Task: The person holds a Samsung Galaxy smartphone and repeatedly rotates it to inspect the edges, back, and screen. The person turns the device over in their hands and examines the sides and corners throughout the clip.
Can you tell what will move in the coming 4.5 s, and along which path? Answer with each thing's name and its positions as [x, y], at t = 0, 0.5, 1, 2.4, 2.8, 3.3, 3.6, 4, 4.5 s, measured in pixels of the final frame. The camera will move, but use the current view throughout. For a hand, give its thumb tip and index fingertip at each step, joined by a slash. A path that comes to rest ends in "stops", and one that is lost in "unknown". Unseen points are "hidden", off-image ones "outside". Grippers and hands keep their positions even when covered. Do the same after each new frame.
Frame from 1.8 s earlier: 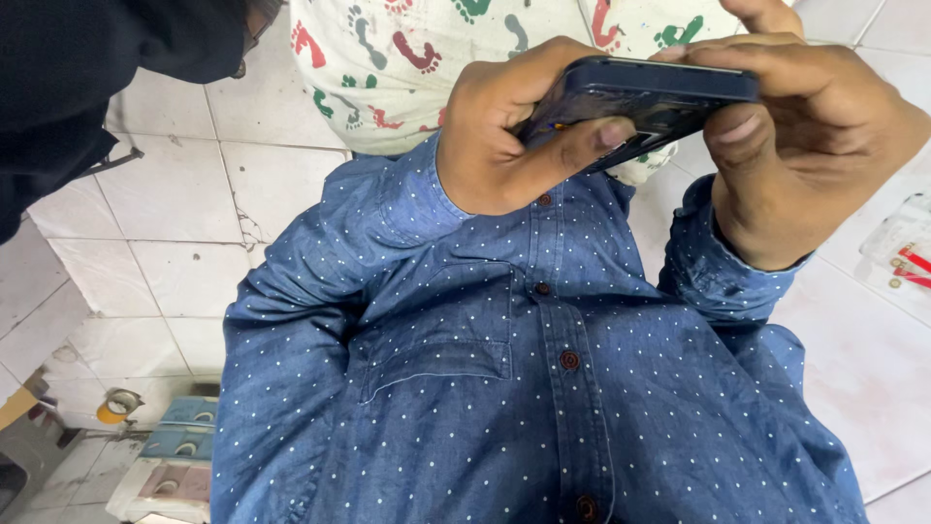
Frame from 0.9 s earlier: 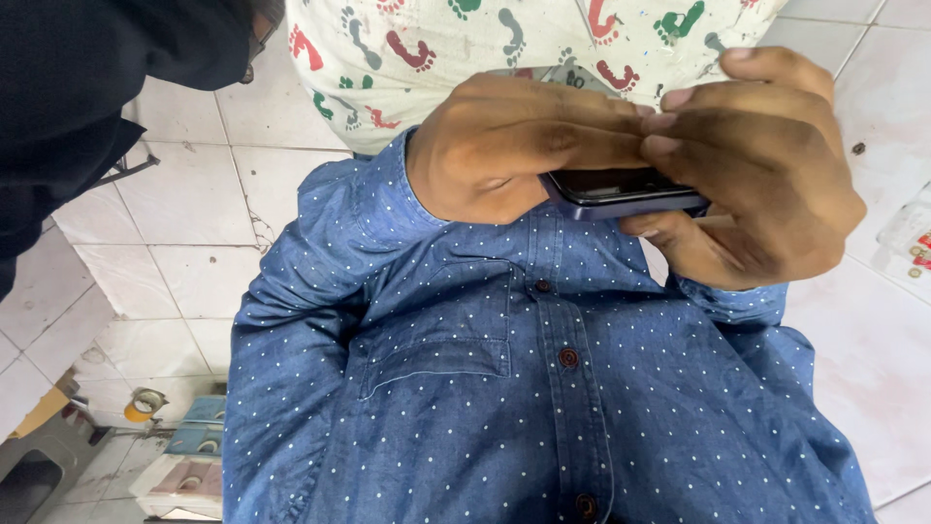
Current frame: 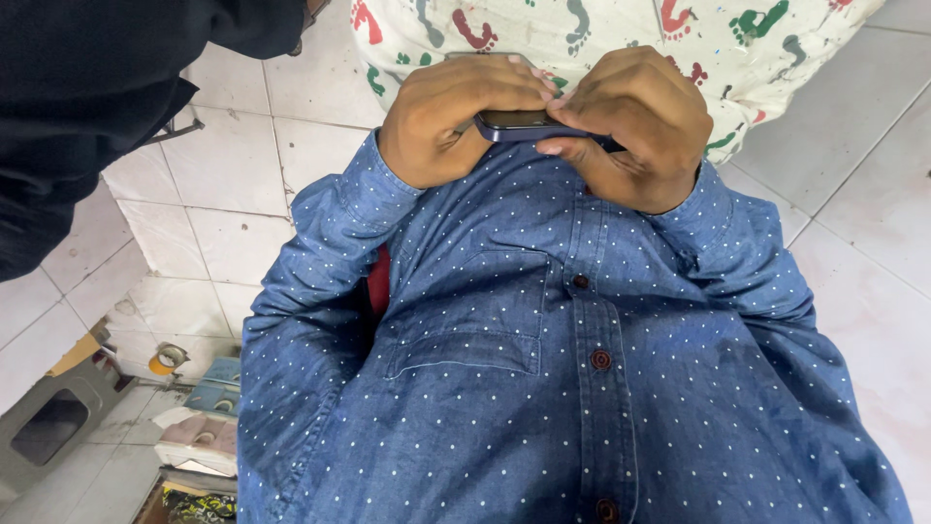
dark blue Samsung smartphone: [524, 116] [524, 117] [518, 91] [482, 20] [454, 36] [475, 80] [472, 75] [473, 72] [484, 60]
left hand: [525, 120]/[542, 92] [513, 159]/[517, 111] [492, 123]/[491, 78] [417, 45]/outside [425, 33]/[436, 19] [461, 102]/[457, 74] [465, 96]/[461, 64] [465, 84]/[461, 60] [456, 74]/[443, 45]
right hand: [532, 153]/[563, 113] [529, 154]/[558, 115] [538, 143]/[557, 90] [524, 93]/[544, 41] [476, 61]/[478, 24] [494, 111]/[488, 70] [483, 96]/[480, 59] [474, 85]/[471, 46] [511, 80]/[519, 53]

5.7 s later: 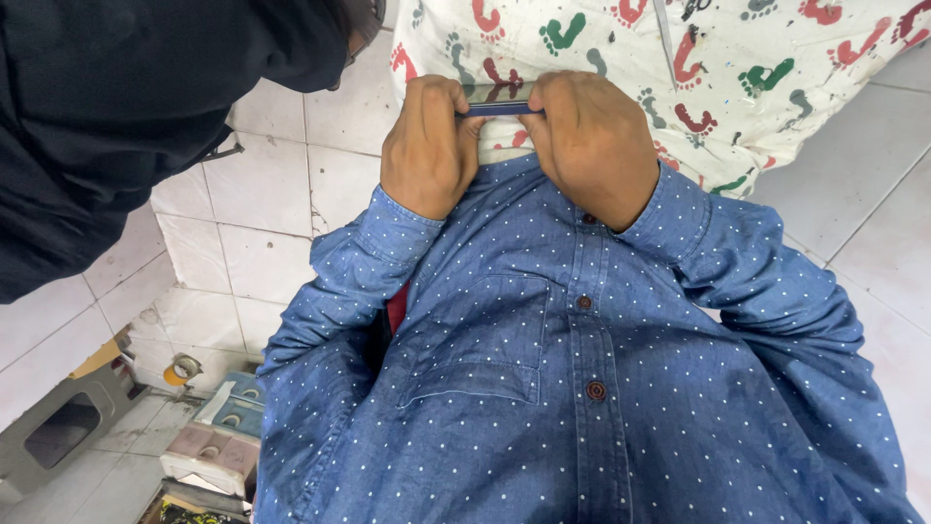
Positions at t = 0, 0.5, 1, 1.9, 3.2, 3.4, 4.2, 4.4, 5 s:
dark blue Samsung smartphone: [503, 102] [499, 99] [497, 94] [500, 101] [519, 86] [511, 92] [595, 88] [579, 18] [588, 39]
left hand: [475, 114]/[458, 97] [478, 109]/[434, 96] [470, 99]/[423, 91] [483, 103]/[424, 89] [487, 97]/[447, 87] [487, 107]/[440, 96] outside/[675, 42] outside [632, 31]/outside
right hand: [519, 112]/[533, 92] [524, 107]/[543, 91] [521, 109]/[539, 93] [511, 105]/[535, 88] [561, 90]/[603, 69] [570, 80]/[605, 56] [659, 55]/outside [576, 176]/[641, 92] [597, 156]/[661, 45]

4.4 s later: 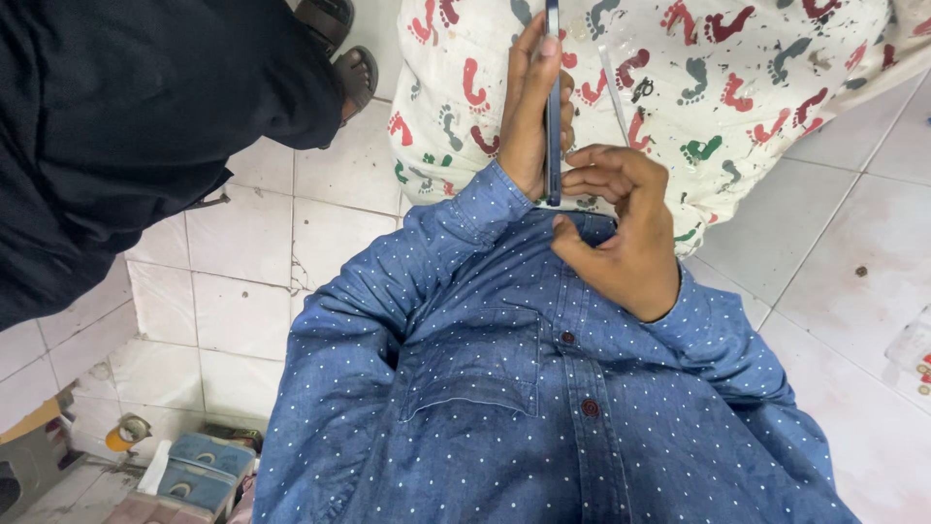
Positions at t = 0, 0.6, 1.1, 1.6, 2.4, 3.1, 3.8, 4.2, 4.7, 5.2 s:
dark blue Samsung smartphone: [554, 102] [563, 114] [583, 141] [599, 145] [555, 115] [555, 126] [530, 106] [519, 108] [528, 126] [522, 137]
left hand: [544, 54]/[547, 25] [595, 109]/[536, 28] [593, 148]/[564, 71] [620, 194]/[581, 81] [543, 91]/[550, 33] [560, 95]/[516, 43] [500, 66]/[499, 12] [475, 79]/[502, 37] [487, 118]/[538, 82] [483, 134]/[541, 90]
right hand: [557, 212]/[605, 147] [572, 202]/[616, 120] [609, 155]/[637, 84] [650, 150]/[692, 112] [545, 217]/[577, 125] [566, 224]/[577, 149] [572, 210]/[562, 175] [566, 219]/[552, 168] [540, 217]/[531, 150] [530, 243]/[529, 177]

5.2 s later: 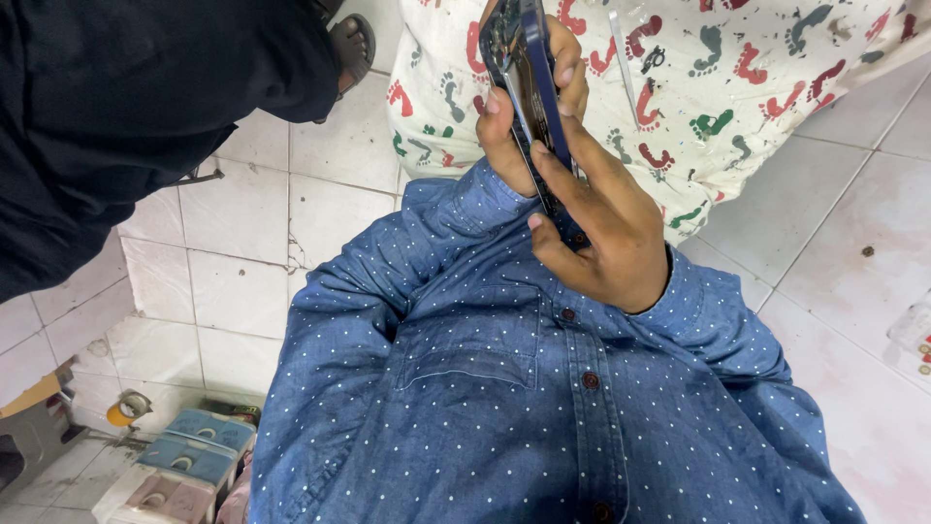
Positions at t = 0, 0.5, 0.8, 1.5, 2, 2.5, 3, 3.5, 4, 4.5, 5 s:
dark blue Samsung smartphone: [532, 105] [511, 96] [504, 94] [535, 111] [546, 112] [530, 127] [541, 219] [552, 201] outside outside outside
left hand: [491, 100]/[553, 54] [453, 71]/[540, 63] [443, 63]/[535, 56] [466, 79]/[539, 55] [474, 85]/[569, 85] [475, 104]/[484, 13] [502, 188]/[498, 134] [515, 160]/[517, 112] outside outside [340, 7]/outside
right hand: [537, 218]/[539, 147] [534, 235]/[530, 172] [536, 237]/[527, 176] [576, 221]/[571, 173] [588, 214]/[583, 172] [577, 238]/[570, 195] [577, 320]/[572, 274] [571, 301]/[575, 254] [551, 176]/[558, 117] [545, 170]/[550, 118] [530, 190]/[553, 114]

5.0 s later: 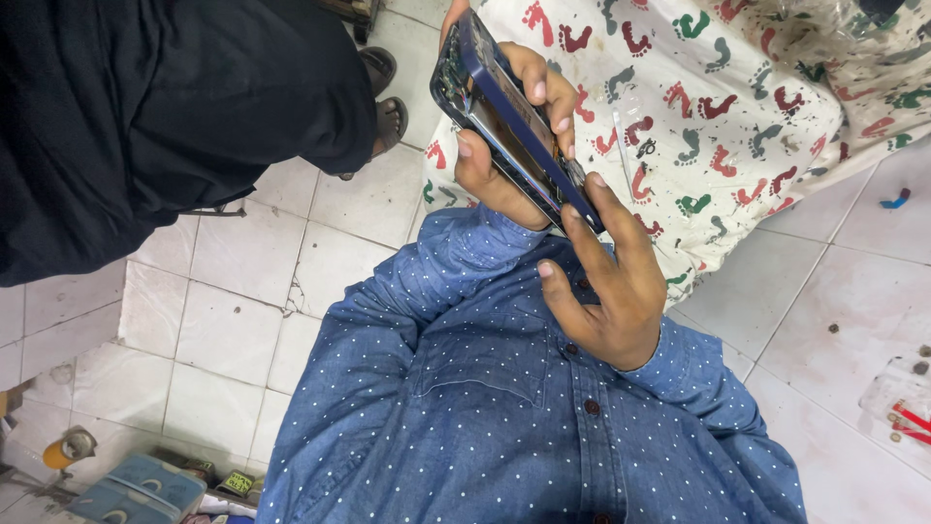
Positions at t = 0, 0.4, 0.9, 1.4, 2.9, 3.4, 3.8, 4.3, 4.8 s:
dark blue Samsung smartphone: [514, 128] [513, 128] [518, 141] [510, 133] [544, 165] [544, 172] [528, 168] stops
left hand: [454, 136]/[460, 14] [465, 159]/[464, 12] [475, 188]/[462, 23] [476, 174]/[456, 29] [534, 178]/[537, 155] [536, 181]/[535, 163] [509, 175]/[516, 158] [503, 173]/[511, 149] [497, 168]/[505, 156]
right hand: [546, 261]/[569, 211] [548, 259]/[567, 219] [558, 240]/[576, 226] [555, 232]/[565, 223] [565, 171]/[554, 140] [545, 174]/[548, 156] [537, 181]/[536, 157] [537, 182]/[539, 165] [533, 184]/[538, 168]

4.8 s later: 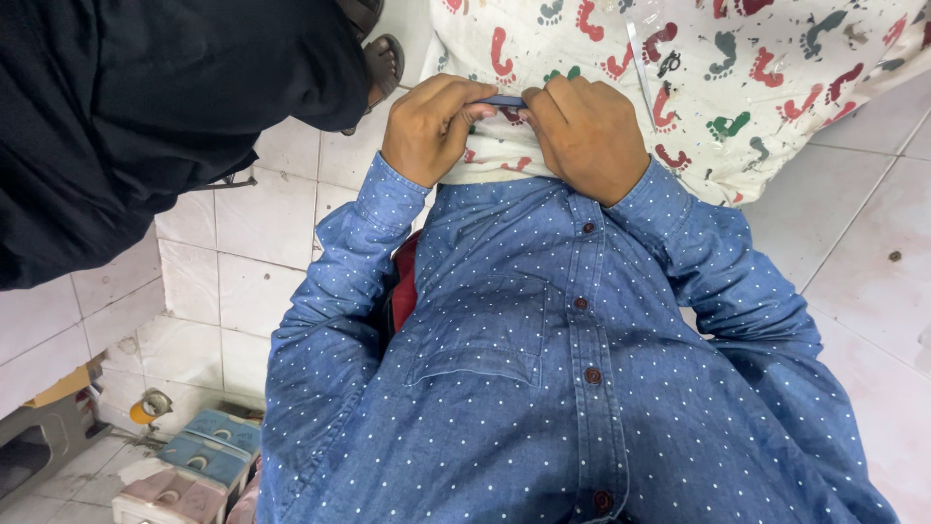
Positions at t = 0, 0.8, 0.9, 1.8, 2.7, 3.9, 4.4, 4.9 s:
dark blue Samsung smartphone: [509, 100] [508, 109] [510, 110] [530, 122] [544, 111] [511, 116] [516, 107] [513, 108]
left hand: [481, 104]/[489, 88] [477, 108]/[476, 94] [476, 108]/[477, 94] [472, 116]/[468, 101] [495, 124]/[489, 73] [508, 128]/[509, 99] [491, 113]/[488, 97] [491, 114]/[484, 98]
right hand: [526, 119]/[530, 98] [510, 119]/[518, 84] [514, 119]/[516, 90] [561, 136]/[590, 106] [557, 124]/[575, 95] [517, 124]/[523, 94] [533, 119]/[542, 86] [537, 130]/[549, 96]

